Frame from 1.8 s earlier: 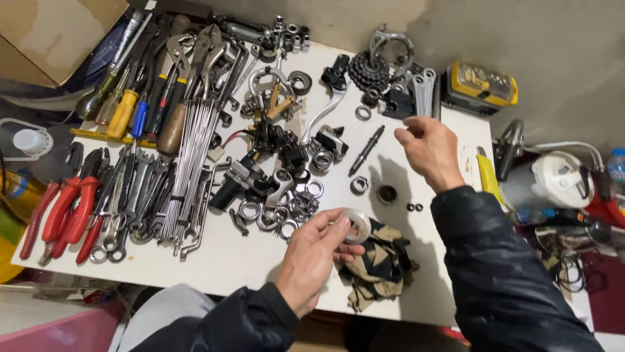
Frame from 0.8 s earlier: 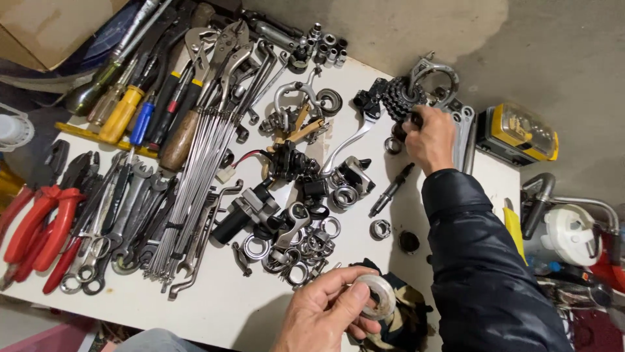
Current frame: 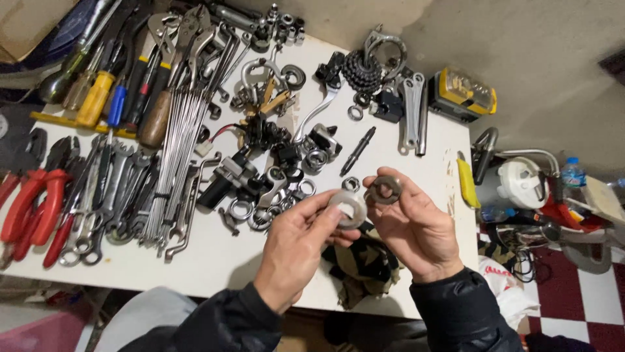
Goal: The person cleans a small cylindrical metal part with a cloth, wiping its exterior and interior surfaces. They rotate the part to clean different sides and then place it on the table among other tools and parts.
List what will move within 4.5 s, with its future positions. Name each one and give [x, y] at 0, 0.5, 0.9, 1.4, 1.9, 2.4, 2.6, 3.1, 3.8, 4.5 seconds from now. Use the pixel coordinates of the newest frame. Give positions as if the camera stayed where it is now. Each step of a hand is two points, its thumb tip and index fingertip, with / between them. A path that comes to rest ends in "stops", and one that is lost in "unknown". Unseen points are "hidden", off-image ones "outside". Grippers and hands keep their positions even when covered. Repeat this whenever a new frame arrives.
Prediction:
silver cylindrical metal part with keyed hole: [348, 209] [366, 221] [369, 222] [366, 221] [361, 223] [361, 226] [362, 226] [376, 227] [388, 239] [380, 238]
dark steel cylindrical socket: [386, 190] [382, 202] [380, 212] [377, 224] [375, 227] [374, 231] [375, 230] [389, 231] [365, 242] [360, 245]
left hand: [340, 210]/[347, 191] [355, 218]/[353, 195] [358, 222]/[356, 197] [359, 225]/[367, 202] [354, 228]/[365, 211] [359, 223]/[368, 221] [352, 220]/[366, 220] [374, 235]/[367, 213] [401, 263]/[381, 220] [398, 258]/[372, 224]
right hand: [402, 196]/[381, 172] [385, 229]/[368, 205] [383, 234]/[378, 208] [366, 237]/[381, 208] [367, 238]/[384, 212] [367, 238]/[383, 214] [368, 239]/[383, 215] [378, 248]/[388, 215] [383, 254]/[380, 218] [394, 255]/[388, 221]

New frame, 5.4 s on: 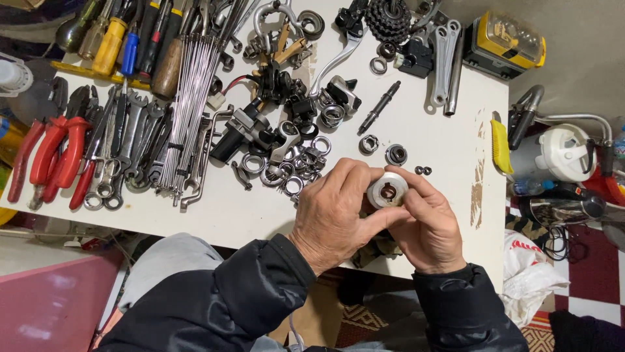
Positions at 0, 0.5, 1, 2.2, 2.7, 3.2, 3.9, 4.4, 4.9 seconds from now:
left hand: [412, 208]/[379, 177] [381, 184]/[374, 162] [375, 182]/[375, 168] [381, 177]/[387, 168] [379, 182]/[385, 171] stops
right hand: [408, 195]/[392, 169] [405, 186]/[397, 164] [401, 187]/[395, 166] [388, 206]/[402, 165] [384, 205]/[408, 166] [384, 207]/[409, 171] stops

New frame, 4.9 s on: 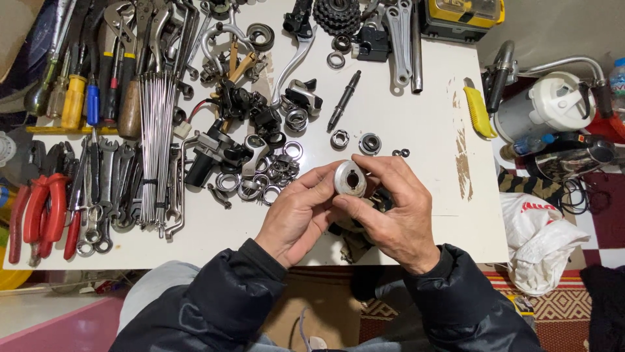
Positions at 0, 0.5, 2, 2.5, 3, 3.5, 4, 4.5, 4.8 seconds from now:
right hand: [336, 197]/[355, 157] [335, 195]/[360, 156] [337, 201]/[353, 158] [336, 200]/[359, 159] [335, 202]/[361, 162] [335, 202]/[364, 169] [336, 203]/[360, 163] [340, 203]/[360, 162] [341, 193]/[363, 152]

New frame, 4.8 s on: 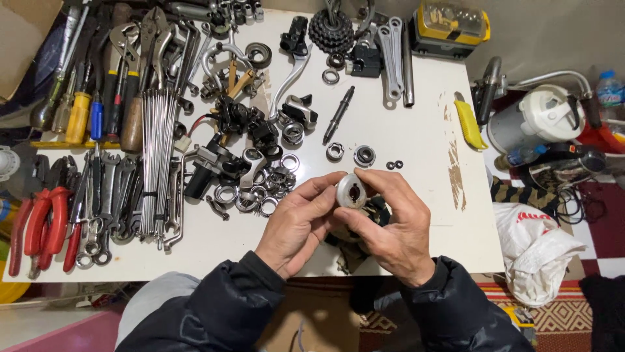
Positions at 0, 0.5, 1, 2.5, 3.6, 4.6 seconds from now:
silver cylindrical metal part with keyed hole: [351, 193] [376, 129] [359, 91] [386, 248] [389, 197] [336, 189]
dark steel cylindrical socket: hidden [340, 186] [335, 187] hidden [341, 56] [341, 56]
black and tan cloth: [352, 242] [352, 242] [352, 242] [352, 242] [352, 242] [355, 223]
left hand: [330, 188]/[341, 177] [323, 183]/[336, 171] [316, 178]/[330, 169] [340, 61]/[343, 39] [375, 180]/[390, 185] [335, 193]/[337, 186]
right hand: [338, 208]/[358, 169] [368, 139]/[378, 111] [348, 96]/[365, 80] [393, 247]/[393, 224] [374, 211]/[415, 163] [366, 239]/[362, 217]

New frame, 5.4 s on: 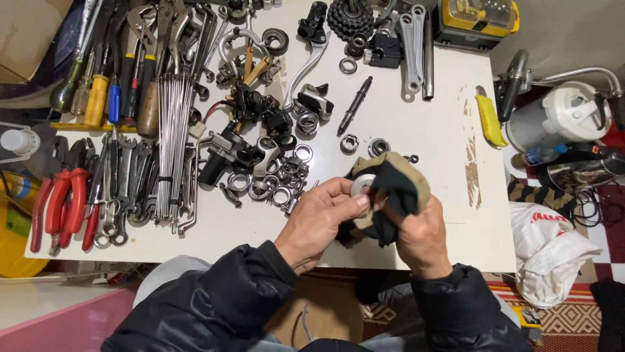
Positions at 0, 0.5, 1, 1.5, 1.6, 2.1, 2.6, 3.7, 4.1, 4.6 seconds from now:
silver cylindrical metal part with keyed hole: [363, 187] [360, 185] [355, 188] [369, 196] [365, 194] [366, 198] hidden [361, 197] [371, 201] [349, 188]
black and tan cloth: [391, 194] [386, 190] [395, 175] [407, 179] [404, 178] [395, 184] [383, 195] [394, 181] [409, 182] [380, 202]
left hand: [365, 199]/[368, 193] [362, 197]/[365, 190] [365, 200]/[366, 189] [370, 204]/[374, 195] [366, 201]/[370, 190] [373, 211]/[376, 200] [371, 215]/[373, 202] [369, 208]/[372, 196] [371, 206]/[373, 196] [359, 194]/[361, 189]
right hand: [383, 191]/[377, 200] [354, 190]/[361, 163] [393, 170]/[375, 176] [400, 171]/[393, 166] [408, 163]/[390, 161] [387, 176]/[379, 188] [379, 206]/[382, 186] [390, 170]/[371, 162] [399, 180]/[396, 158] [389, 221]/[370, 178]

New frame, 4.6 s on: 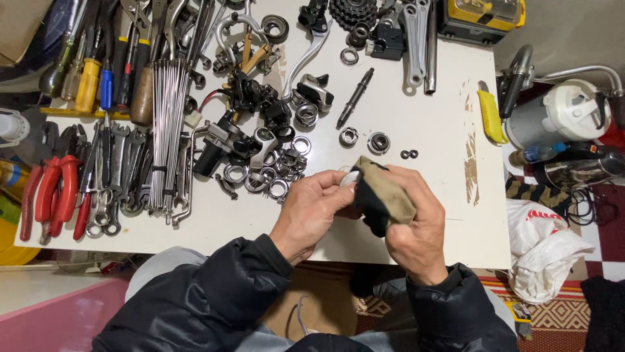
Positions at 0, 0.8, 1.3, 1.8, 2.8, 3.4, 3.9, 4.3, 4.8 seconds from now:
black and tan cloth: [381, 196] [381, 201] [374, 208] [386, 191] [379, 205] [373, 199] [374, 191] [375, 196] [365, 194]
left hand: [360, 188]/[362, 182] [364, 196]/[368, 191] [350, 176]/[350, 156] [351, 178]/[352, 166] [369, 197]/[367, 191] [362, 192]/[362, 182] [363, 186]/[361, 170] [363, 200]/[365, 182] [350, 199]/[360, 183]
right hand: [389, 215]/[371, 172] [391, 204]/[377, 181] [400, 225]/[382, 180] [393, 194]/[388, 158] [369, 198]/[366, 173] [374, 189]/[370, 164] [366, 198]/[377, 162] [376, 176]/[380, 163] [362, 191]/[363, 178]

